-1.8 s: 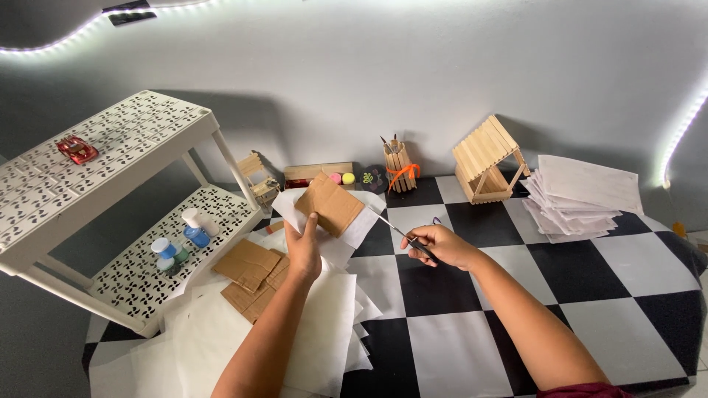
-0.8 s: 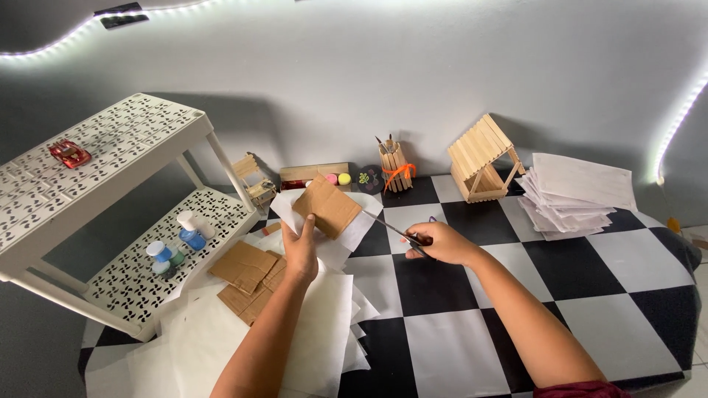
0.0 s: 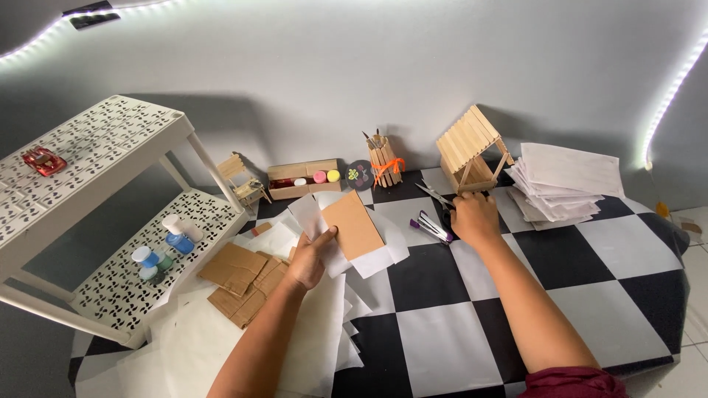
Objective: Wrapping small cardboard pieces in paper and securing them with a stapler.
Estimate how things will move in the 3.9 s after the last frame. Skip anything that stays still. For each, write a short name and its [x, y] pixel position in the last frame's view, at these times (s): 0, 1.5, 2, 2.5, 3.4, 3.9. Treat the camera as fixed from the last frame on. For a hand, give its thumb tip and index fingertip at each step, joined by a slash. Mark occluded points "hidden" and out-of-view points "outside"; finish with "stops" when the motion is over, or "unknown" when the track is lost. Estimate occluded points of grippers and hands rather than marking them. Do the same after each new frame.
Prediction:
cardboard piece with white paper wrapping: [351, 228] [369, 242] [370, 237] [375, 219] [371, 239] [370, 246]
left hand: [334, 229]/[327, 218] [366, 237]/[354, 224] [352, 221]/[346, 223] [295, 218]/[340, 207] [360, 241]/[361, 228] [368, 249]/[380, 237]
right hand: [454, 210]/[457, 209] [390, 235]/[382, 209] [392, 233]/[391, 231] [390, 225]/[398, 221] [380, 238]/[380, 234] [375, 244]/[375, 238]

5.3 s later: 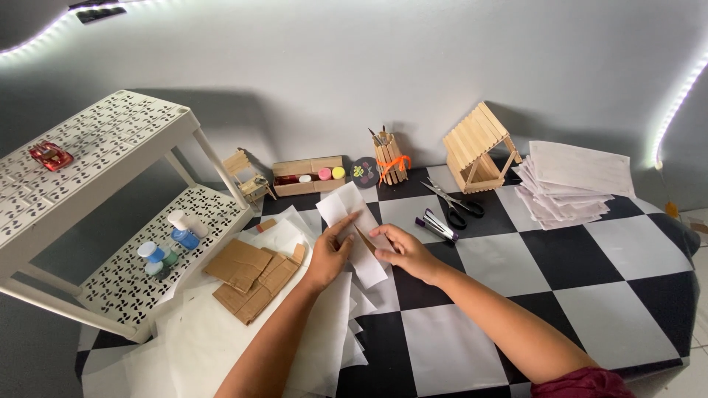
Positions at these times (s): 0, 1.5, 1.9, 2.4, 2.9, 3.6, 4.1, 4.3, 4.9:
cardboard piece with white paper wrapping: [358, 235] [378, 244] [377, 244] [380, 245] [380, 246] [377, 244] stops
left hand: [352, 240]/[357, 214] [365, 256]/[366, 242] [370, 256]/[367, 239] [371, 264]/[371, 245] [371, 267]/[374, 257] [368, 263]/[373, 259] [355, 277]/[373, 258] [369, 279]/[373, 261] [374, 275]/[381, 268]
right hand: [376, 252]/[372, 235] [393, 254]/[387, 244] [388, 258]/[381, 236] [394, 254]/[386, 245] [393, 262]/[389, 258] [394, 288]/[390, 274] [391, 269]/[384, 266] [388, 264]/[386, 262] [394, 272]/[392, 271]

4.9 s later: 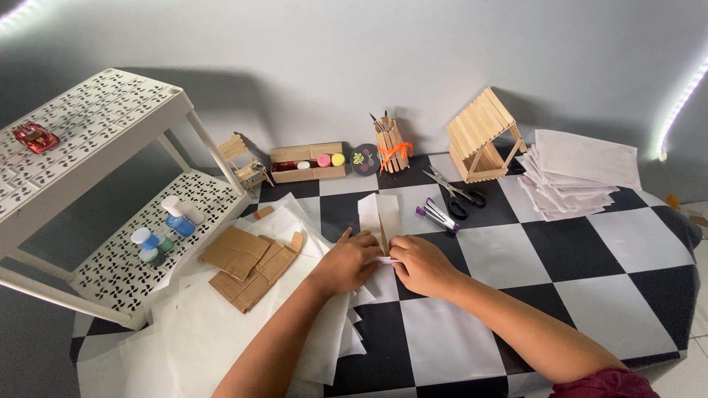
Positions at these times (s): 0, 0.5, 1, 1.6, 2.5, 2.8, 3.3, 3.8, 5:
left hand: [376, 266]/[384, 259] [379, 271]/[380, 259] [378, 269]/[377, 257] [377, 257]/[379, 254] [376, 257]/[382, 254] [377, 255]/[382, 253] [377, 255]/[383, 248] [377, 252]/[381, 231] [379, 245]/[370, 232]
right hand: [396, 264]/[395, 263] [396, 262]/[393, 261] [396, 264]/[391, 262] [394, 254]/[393, 252] [393, 257]/[392, 254] [393, 256]/[390, 254] [393, 253]/[388, 239] [394, 249]/[389, 227] [395, 239]/[401, 229]

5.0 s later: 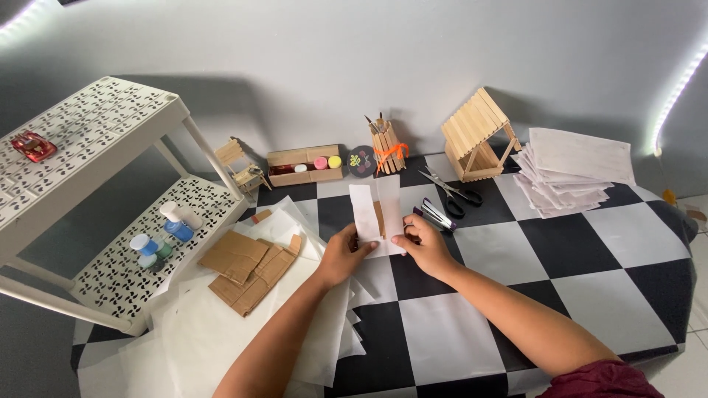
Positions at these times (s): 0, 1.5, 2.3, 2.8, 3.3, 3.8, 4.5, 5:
cardboard piece with white paper wrapping: [377, 218] [354, 226] [356, 228] [347, 215] [345, 211] [367, 220] [357, 214] [362, 211]
small purple stapler: [435, 216] [435, 216] [435, 216] [429, 212] [402, 233] [399, 248] [397, 242] [403, 234]
left hand: [376, 246]/[367, 233] [385, 235]/[360, 228] [395, 238]/[370, 224] [375, 232]/[351, 221] [371, 228]/[354, 221] [391, 243]/[379, 231] [371, 235]/[359, 223] [369, 239]/[345, 210]
right hand: [392, 239]/[398, 229] [383, 255]/[384, 253] [385, 249]/[396, 233] [426, 212]/[432, 203] [395, 242]/[399, 228] [382, 253]/[389, 256] [384, 247]/[383, 247] [397, 232]/[393, 235]

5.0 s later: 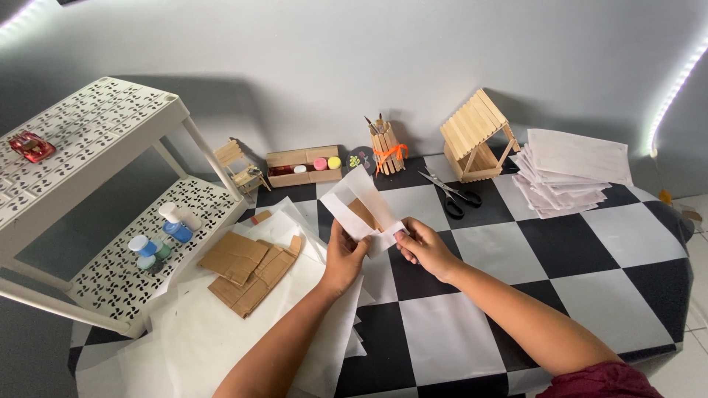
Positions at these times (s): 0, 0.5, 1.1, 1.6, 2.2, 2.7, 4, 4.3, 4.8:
cardboard piece with white paper wrapping: [362, 211] [369, 206] [368, 243] [379, 229] stops
small purple stapler: [403, 233] [404, 235] [450, 215] stops
left hand: [368, 239]/[345, 210] [378, 242]/[354, 212] [347, 217]/[335, 214] [361, 236]/[361, 223] [365, 252]/[373, 236] [366, 255]/[374, 234] [377, 258]/[376, 250] stops
right hand: [396, 232]/[392, 235] [390, 237]/[393, 240] [418, 224]/[404, 200] [394, 255]/[394, 231] [416, 255]/[388, 238] [399, 265]/[393, 255] [390, 253]/[392, 252] [389, 254]/[386, 247] [399, 254]/[400, 251]

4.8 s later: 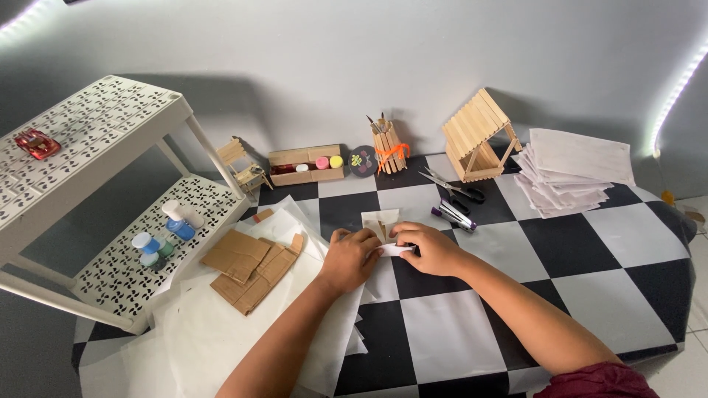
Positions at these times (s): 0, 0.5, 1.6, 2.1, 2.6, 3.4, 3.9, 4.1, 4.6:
left hand: [378, 253]/[379, 250] [381, 254]/[384, 247] [382, 260]/[385, 255] [386, 258]/[387, 253] [383, 267]/[385, 258] [378, 252]/[380, 246] [380, 248]/[383, 246] stops

